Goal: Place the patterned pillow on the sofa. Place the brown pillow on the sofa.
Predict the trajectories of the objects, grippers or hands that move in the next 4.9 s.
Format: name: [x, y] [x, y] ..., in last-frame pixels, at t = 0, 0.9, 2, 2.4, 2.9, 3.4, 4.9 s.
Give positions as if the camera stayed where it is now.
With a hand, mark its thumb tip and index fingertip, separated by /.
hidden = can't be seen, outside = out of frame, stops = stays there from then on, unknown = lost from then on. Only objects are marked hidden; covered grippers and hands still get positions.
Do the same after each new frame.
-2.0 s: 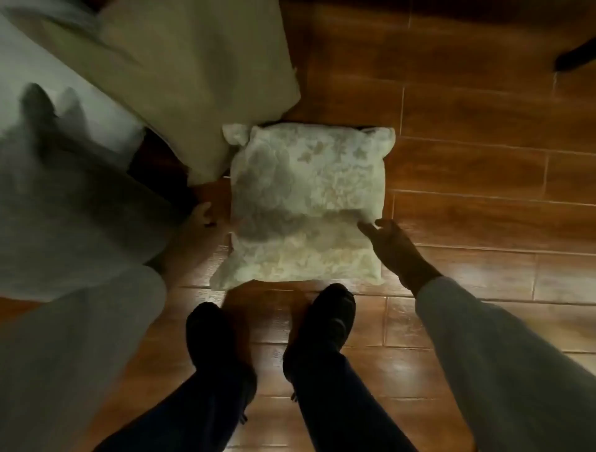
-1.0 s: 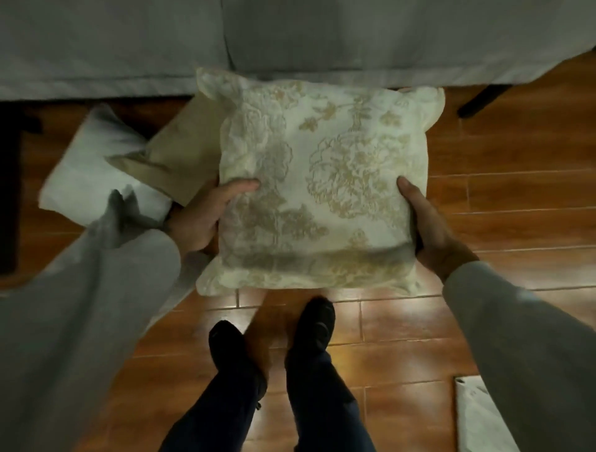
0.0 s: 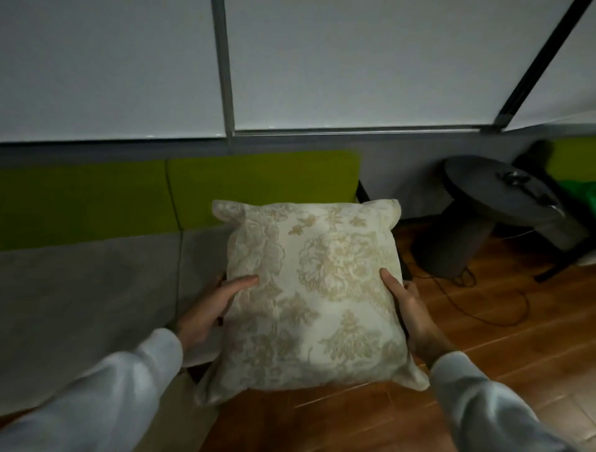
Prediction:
cream floral patterned pillow: [312, 294] [335, 282] [363, 270] stops
brown pillow: [179, 419] [179, 419] [179, 419] [179, 419] [168, 430] [91, 441] [244, 256]
left hand: [258, 275]/[253, 268] [324, 243]/[315, 243] [23, 446]/[19, 448] outside outside outside [203, 295]/[206, 287]
right hand: [381, 270]/[389, 277] [368, 232]/[377, 232] [98, 382]/[111, 367] [165, 398]/[172, 393] [164, 389]/[173, 386] [113, 368]/[121, 374] [307, 277]/[302, 273]

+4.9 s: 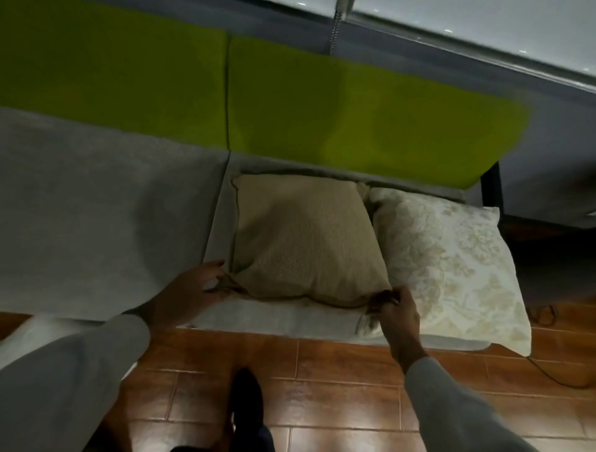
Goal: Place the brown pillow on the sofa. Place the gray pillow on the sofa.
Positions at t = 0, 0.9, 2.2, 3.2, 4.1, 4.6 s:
brown pillow: [305, 240] [278, 215] stops
gray pillow: outside outside outside [173, 233] [244, 197] [244, 197]
white pillow: [47, 337] [47, 337] [47, 337] [47, 337] [47, 337] [47, 371]
left hand: [234, 295]/[241, 282] outside outside outside outside outside
right hand: [389, 311]/[383, 300] outside outside [163, 165]/[191, 176] outside [40, 340]/[74, 322]

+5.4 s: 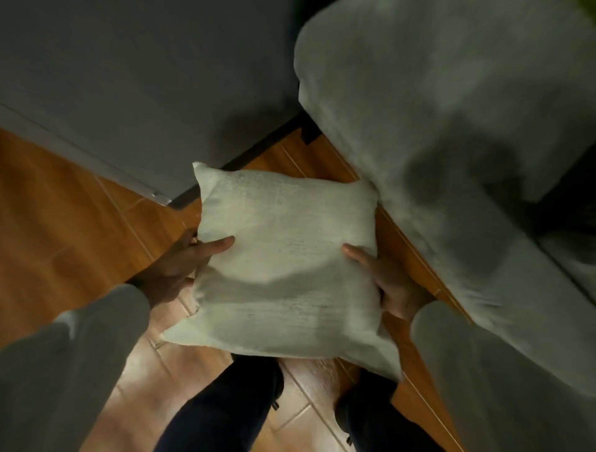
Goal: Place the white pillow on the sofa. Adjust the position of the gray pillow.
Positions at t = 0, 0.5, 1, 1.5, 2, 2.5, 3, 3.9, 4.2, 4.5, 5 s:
gray pillow: [570, 228] [570, 228] [570, 228] [570, 228] [570, 228] [570, 228] [570, 228] [570, 228] [487, 276] [511, 280] outside
white pillow: [287, 266] [350, 53] outside outside outside outside outside outside stops

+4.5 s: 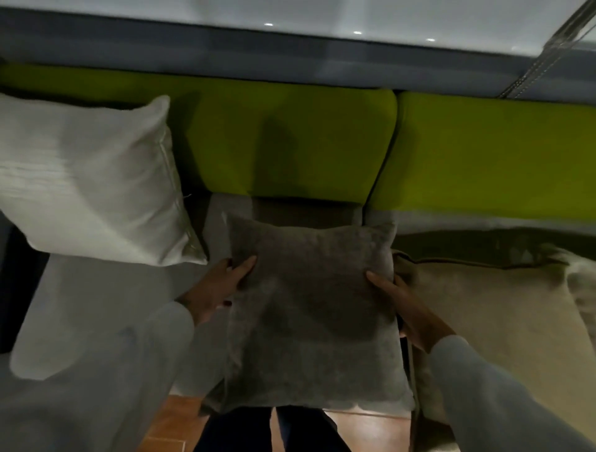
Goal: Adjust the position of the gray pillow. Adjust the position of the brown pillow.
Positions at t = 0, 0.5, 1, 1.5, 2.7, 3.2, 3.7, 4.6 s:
brown pillow: [503, 340] [503, 340] [503, 340] [503, 340] [503, 340] [558, 358] [542, 214] [490, 216]
gray pillow: [315, 315] [291, 194] [286, 200] [286, 202] [260, 192] stops
left hand: [258, 253]/[246, 259] [211, 162]/[197, 155] [166, 103]/[173, 111] [173, 99]/[175, 102] [430, 324]/[427, 323] [466, 308]/[426, 297] [476, 214]/[422, 184] [410, 128]/[419, 124]
right hand: [363, 272]/[375, 269] [345, 188]/[359, 174] [384, 135]/[382, 133] [380, 134]/[387, 138] [590, 327]/[573, 335] [595, 323]/[565, 313] outside/[587, 202] outside

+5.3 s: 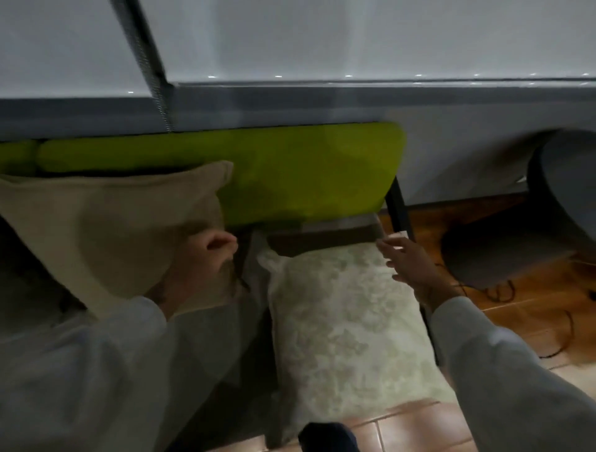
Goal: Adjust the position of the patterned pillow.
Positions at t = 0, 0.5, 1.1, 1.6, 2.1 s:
cream floral patterned pillow: [352, 331] [342, 329] [342, 280] [324, 221] [326, 216]
left hand: [234, 249]/[237, 244] [309, 305]/[293, 314] [315, 256]/[296, 250] [292, 210]/[262, 182] [239, 152]/[243, 151]
right hand: [377, 242]/[380, 244] [407, 282]/[405, 292] [399, 244]/[391, 244] [377, 212]/[383, 190] [424, 142]/[421, 143]

